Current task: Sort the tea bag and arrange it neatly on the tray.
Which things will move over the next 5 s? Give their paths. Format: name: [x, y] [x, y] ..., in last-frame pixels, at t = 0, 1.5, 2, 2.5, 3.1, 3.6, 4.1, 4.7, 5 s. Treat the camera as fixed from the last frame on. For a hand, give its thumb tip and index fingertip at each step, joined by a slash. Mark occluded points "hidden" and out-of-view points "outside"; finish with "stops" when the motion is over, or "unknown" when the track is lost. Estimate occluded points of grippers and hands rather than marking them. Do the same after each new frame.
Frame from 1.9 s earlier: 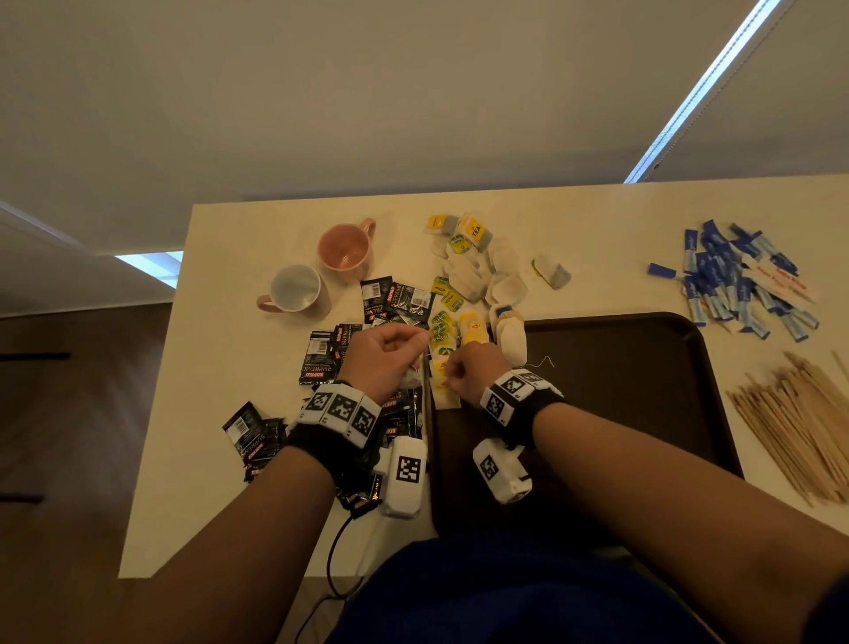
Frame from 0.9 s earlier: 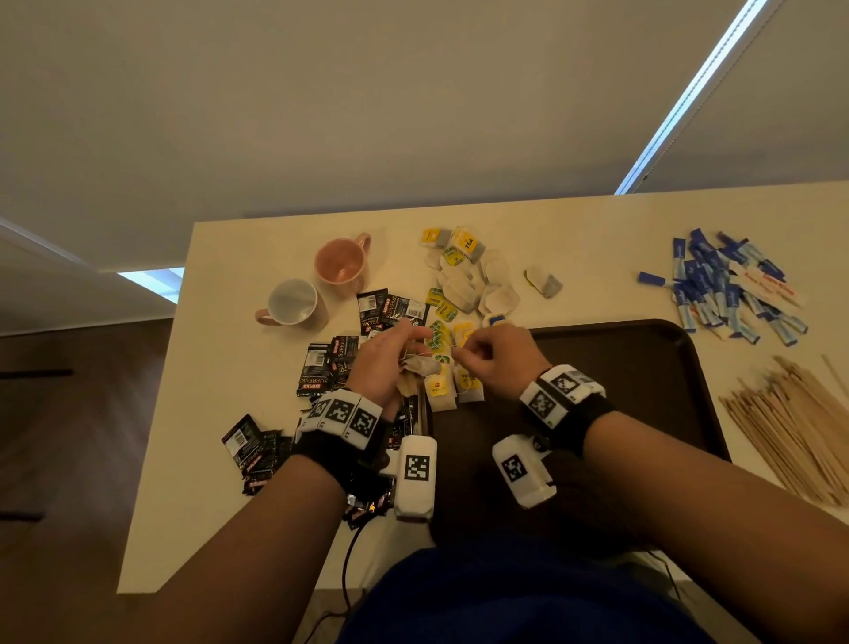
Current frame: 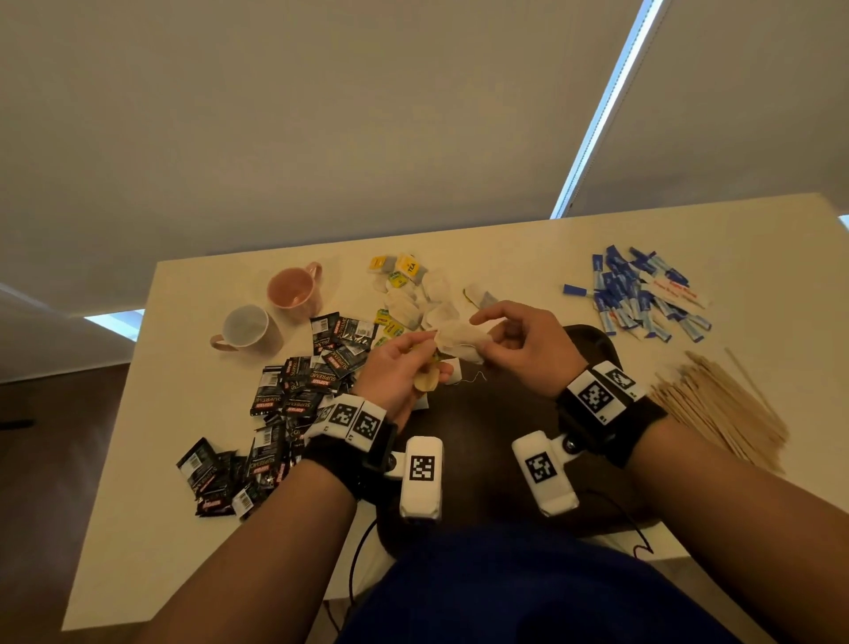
tea bag with green-yellow tag: [460, 340] [474, 292] [441, 299] [445, 298] [455, 292] [455, 284] [471, 340] [459, 341] [456, 338]
left hand: [432, 341]/[439, 335] [425, 313]/[434, 311] [434, 290]/[437, 288] [429, 287]/[434, 291] [435, 270]/[442, 274] [435, 263]/[442, 263] [457, 319]/[463, 322] [442, 318]/[445, 323] [439, 318]/[444, 320]
right hand: [479, 345]/[472, 324] [485, 275]/[477, 274] [455, 306]/[439, 298] [445, 316]/[462, 304] [451, 354]/[447, 358] [467, 374]/[450, 370] [476, 298]/[468, 293] [470, 322]/[462, 305] [464, 327]/[465, 318]

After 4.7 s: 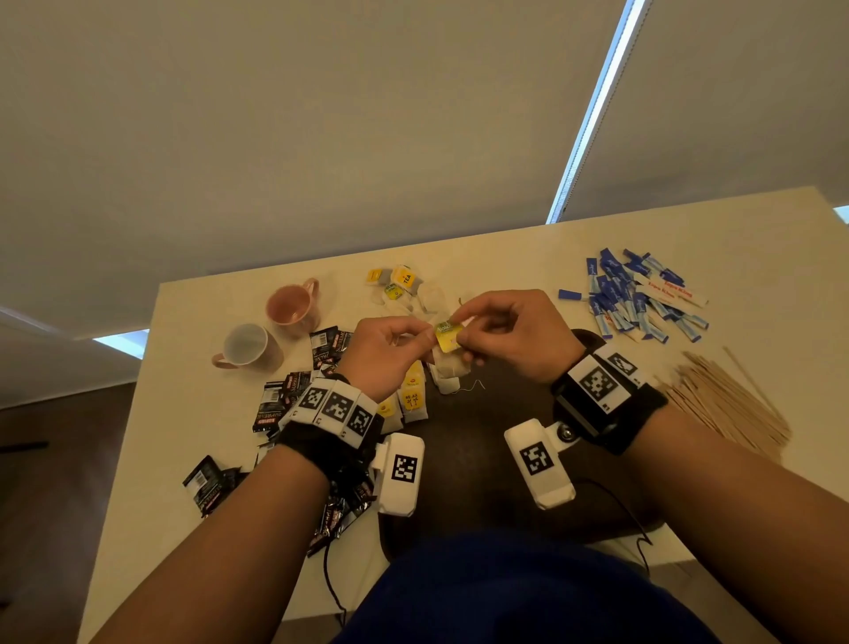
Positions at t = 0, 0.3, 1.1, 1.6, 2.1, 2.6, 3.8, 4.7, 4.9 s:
tea bag with yellow tag: [389, 413] [389, 413] [389, 413] [389, 413] [387, 413] [385, 413] [417, 413] stops
tea bag with green-yellow tag: [450, 353] [447, 351] [416, 407] [389, 435] [376, 407] [355, 381] [364, 386] [385, 417] [383, 420]
left hand: [432, 331]/[437, 336] [429, 332]/[434, 334] [376, 330]/[390, 328] [355, 350]/[376, 334] [379, 396]/[379, 389] [356, 374]/[357, 371] [366, 380]/[365, 377] [365, 352]/[372, 366] [346, 366]/[375, 357]
right hand: [459, 335]/[451, 318] [454, 340]/[455, 330] [421, 402]/[423, 396] [395, 429]/[395, 421] [383, 402]/[383, 398] [383, 409]/[373, 391] [418, 409]/[417, 402] [395, 411]/[393, 409] [393, 413]/[390, 415]

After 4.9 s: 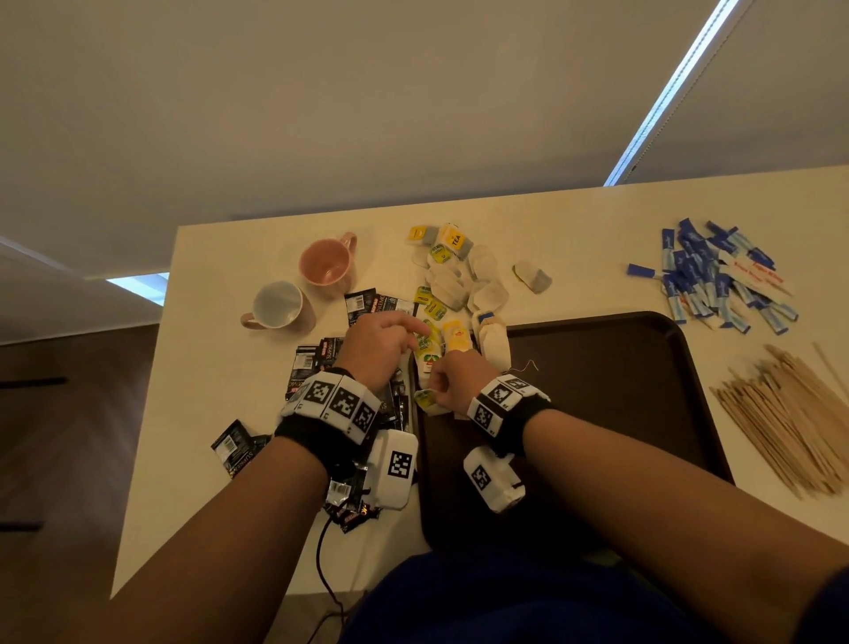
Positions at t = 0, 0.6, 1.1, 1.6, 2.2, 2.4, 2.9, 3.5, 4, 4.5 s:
tan tea bag with white YATE tag: hidden [414, 335] [488, 333] [543, 341] [555, 305] [566, 306] [562, 301] [560, 358] [554, 384] [546, 356]
left hand: [404, 345]/[434, 335] [424, 351]/[436, 313] [474, 324]/[469, 310] [534, 302]/[548, 290] [539, 280]/[538, 271] [545, 281]/[545, 279] [546, 282]/[550, 280] [546, 329]/[557, 320] [528, 355]/[532, 351] [523, 322]/[526, 320]
right hand: [439, 391]/[435, 394] [450, 328]/[443, 329] [494, 321]/[498, 318] [554, 311]/[558, 299] [549, 348]/[538, 354] [541, 367]/[528, 371] [547, 395]/[526, 381] [558, 316]/[549, 319] [553, 295]/[548, 289] [549, 357]/[548, 324]

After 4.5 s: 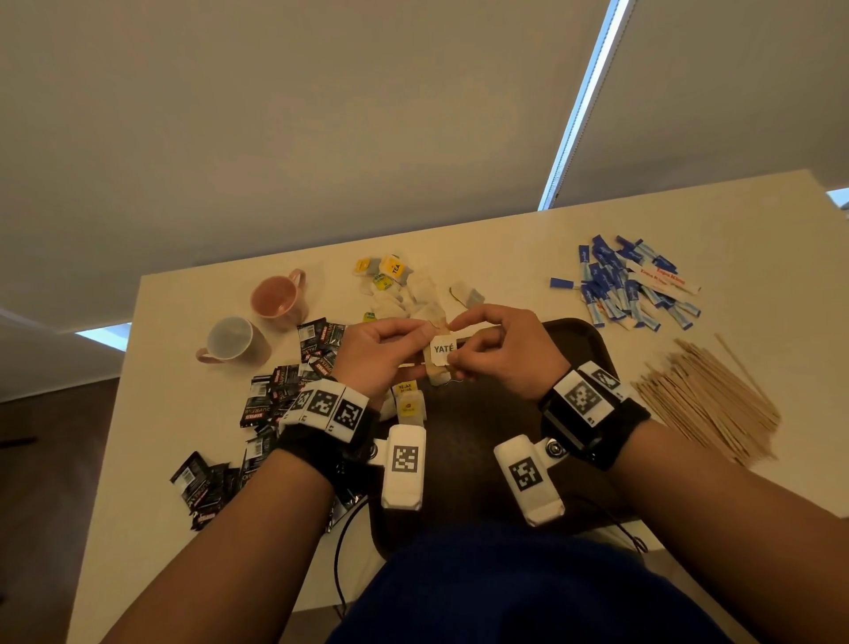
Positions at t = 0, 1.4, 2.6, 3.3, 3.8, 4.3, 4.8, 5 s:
tan tea bag with white YATE tag: [442, 356] [435, 378] stops
bunch of white tea bags: [421, 299] [421, 299] [421, 293] [439, 266] [404, 311] [377, 353] [364, 365] [362, 377]
left hand: [428, 331]/[433, 329] [388, 337]/[395, 331] [384, 305]/[389, 300] [389, 300]/[393, 296] [408, 307]/[414, 301] [381, 341]/[393, 334] [372, 350]/[384, 346] [374, 355]/[389, 355]
right hand: [451, 358]/[451, 330] [439, 373]/[445, 363] [429, 328]/[409, 280] [435, 280]/[434, 263] [392, 343]/[389, 293] [412, 334]/[401, 318] [390, 352]/[381, 336] [382, 357]/[374, 337]

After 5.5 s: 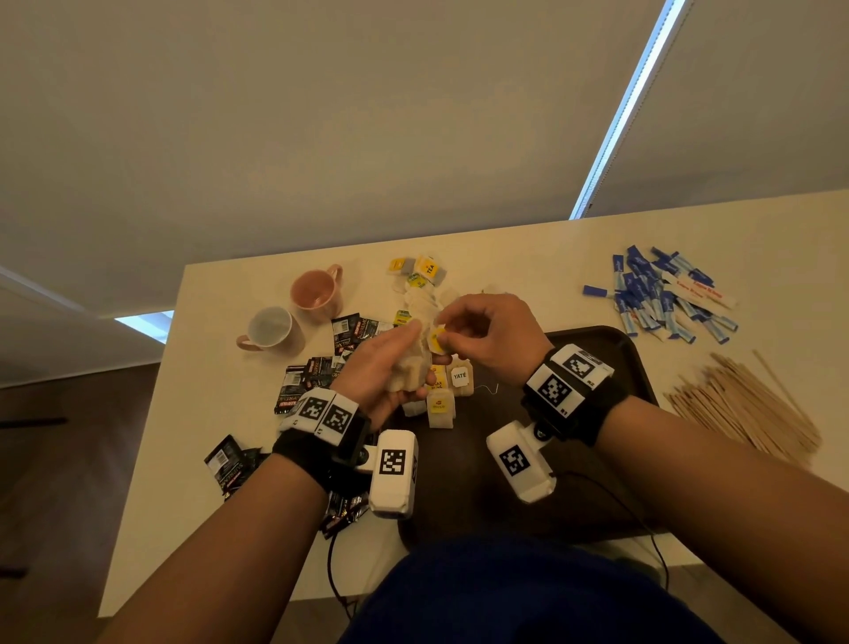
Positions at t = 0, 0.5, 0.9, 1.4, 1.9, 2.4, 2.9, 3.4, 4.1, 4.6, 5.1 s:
bunch of white tea bags: [410, 367] [407, 351] [409, 353] [404, 305] [413, 312] [410, 313] [409, 300] [410, 290] [405, 305] [418, 309] [414, 304]
white tea bag with yellow tag: [435, 340] [432, 318] [425, 310] [445, 322] [448, 332] [444, 340] [454, 315] [451, 307] [446, 315] [456, 320] [451, 316]
left hand: [424, 323]/[440, 335] [420, 324]/[431, 328] [422, 325]/[433, 328] [431, 313]/[424, 308] [440, 321]/[442, 308] [433, 312]/[435, 312] [437, 299]/[436, 307] [434, 287]/[435, 293] [427, 302]/[426, 310] [443, 307]/[442, 315] [443, 305]/[439, 301]
right hand: [440, 335]/[438, 323] [435, 345]/[436, 307] [446, 317]/[440, 317] [443, 328]/[442, 334] [441, 338]/[445, 339] [444, 342]/[444, 342] [454, 362]/[438, 362] [453, 384]/[429, 373] [444, 334]/[434, 331] [454, 277]/[452, 280] [460, 307]/[455, 301]

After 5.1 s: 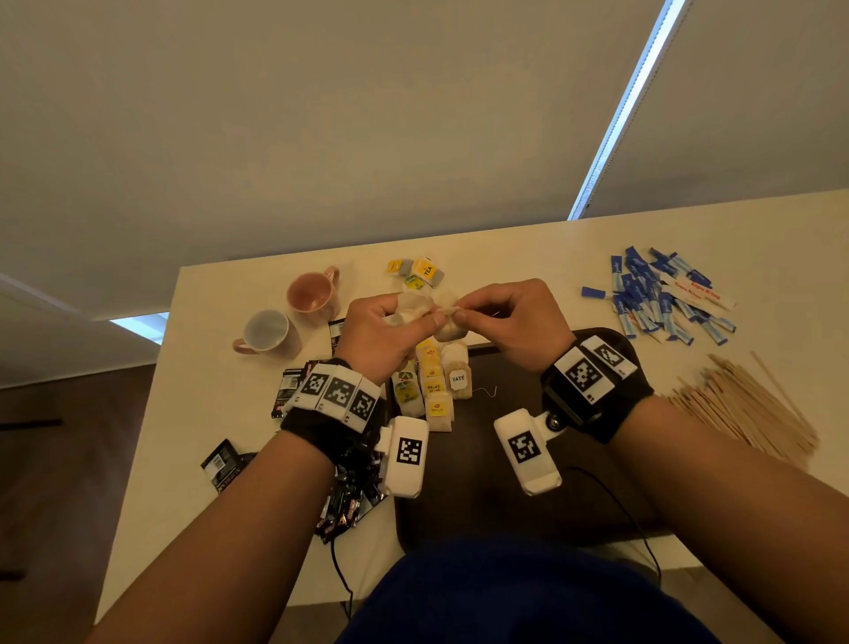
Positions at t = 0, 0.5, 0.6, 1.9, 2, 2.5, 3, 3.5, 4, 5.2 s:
bunch of white tea bags: [411, 309] [420, 314] [420, 319] [400, 338] [398, 345] [393, 374] [404, 379] [405, 368] [401, 363] [399, 363]
white tea bag with yellow tag: [448, 323] [444, 314] [447, 315] [442, 430] [443, 432] [440, 420] stops
plain white tea bag: hidden hidden hidden hidden hidden hidden [416, 350] [444, 328] [424, 359] [471, 408]
left hand: [440, 310]/[437, 306] [448, 315]/[437, 321] [446, 323]/[441, 320] [420, 348]/[413, 343] [419, 353]/[413, 348] [381, 323]/[417, 350] [410, 369]/[411, 355] [406, 363]/[414, 353] [416, 353]/[421, 331] [402, 352]/[416, 344]
right hand: [458, 312]/[453, 306] [449, 301]/[447, 334] [453, 314]/[452, 339] [444, 423]/[444, 422] [446, 426]/[445, 422] [444, 369]/[448, 367] [419, 347]/[419, 344] [448, 312]/[445, 311] [425, 337]/[422, 333] [465, 395]/[461, 390]

